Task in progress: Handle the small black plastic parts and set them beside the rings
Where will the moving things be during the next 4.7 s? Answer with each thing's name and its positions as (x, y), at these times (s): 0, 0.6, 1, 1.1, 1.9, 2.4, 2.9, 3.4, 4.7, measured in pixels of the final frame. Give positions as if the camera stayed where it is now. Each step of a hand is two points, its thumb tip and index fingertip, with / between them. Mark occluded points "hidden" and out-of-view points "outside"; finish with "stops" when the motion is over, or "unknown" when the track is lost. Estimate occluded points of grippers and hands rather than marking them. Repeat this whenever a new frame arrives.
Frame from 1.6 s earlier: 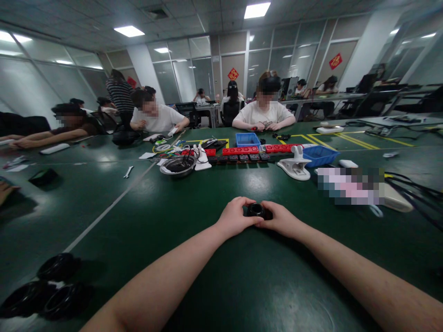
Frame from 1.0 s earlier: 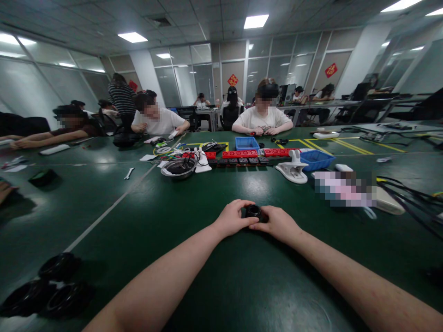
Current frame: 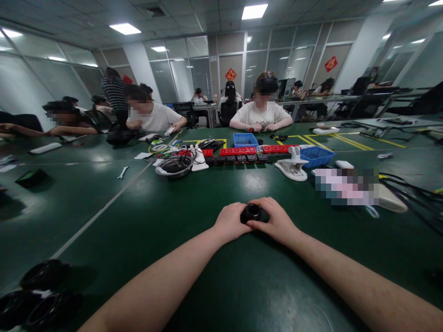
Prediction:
black plastic threaded part: (252, 215) (241, 206) (240, 206) (240, 206) (241, 206) (239, 214) (202, 249) hidden hidden
black plastic round collar: (255, 213) (267, 203) (261, 210) stops
left hand: (254, 226)/(250, 215) (248, 213)/(241, 203) (251, 215)/(242, 199) (251, 215)/(242, 199) (249, 213)/(242, 204) (250, 227)/(241, 214) (200, 274)/(205, 246) (127, 259)/(118, 248) (89, 287)/(79, 271)
right hand: (250, 222)/(249, 205) (261, 207)/(266, 196) (263, 215)/(260, 199) (263, 213)/(261, 198) (263, 199)/(262, 198) (263, 201)/(262, 199) (260, 208)/(260, 202) stops

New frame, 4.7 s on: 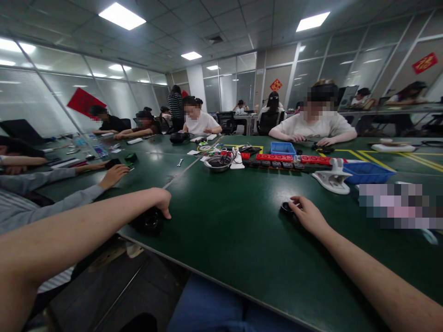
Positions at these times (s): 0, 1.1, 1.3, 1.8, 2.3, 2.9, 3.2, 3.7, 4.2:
black plastic round collar: (287, 208) (288, 208) (287, 209) (224, 200) (186, 206) (152, 197) (153, 202) (158, 206) (159, 208)
left hand: (169, 220)/(164, 210) (296, 216)/(293, 205) (293, 218)/(291, 205) (226, 207)/(229, 197) (184, 211)/(191, 202) (156, 201)/(158, 192) (159, 207)/(163, 194) (160, 211)/(167, 202) (162, 210)/(169, 200)
right hand: (289, 202)/(289, 199) (297, 196)/(292, 196) (296, 196)/(292, 197) (294, 198)/(291, 198) (291, 200)/(289, 200) stops

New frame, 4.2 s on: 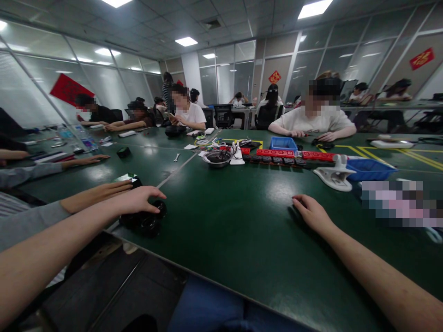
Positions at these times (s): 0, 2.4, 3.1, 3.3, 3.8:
black plastic round assembly: hidden (388, 241) (280, 193) stops
left hand: (160, 210)/(167, 199) (303, 236)/(298, 211) (277, 200)/(273, 186) (281, 203)/(279, 189) (277, 200)/(277, 192)
right hand: (293, 200)/(291, 199) (375, 245)/(378, 237) (274, 206)/(274, 197) (277, 207)/(274, 198) (277, 206)/(276, 202)

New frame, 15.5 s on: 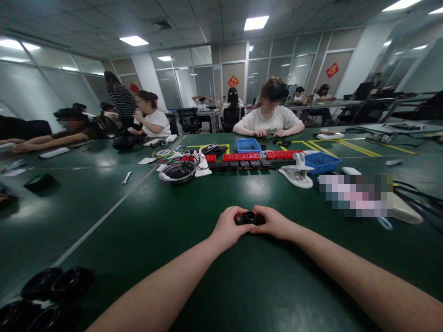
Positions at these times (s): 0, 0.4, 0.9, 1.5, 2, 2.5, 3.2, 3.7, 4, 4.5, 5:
right hand: (250, 231)/(254, 222) (250, 234)/(246, 221) (255, 230)/(250, 224) (256, 231)/(254, 226) (253, 234)/(256, 225) (252, 234)/(245, 215) (254, 231)/(251, 225) (252, 231)/(252, 223) (247, 227)/(254, 221) (253, 231)/(249, 224) (252, 232)/(249, 224)

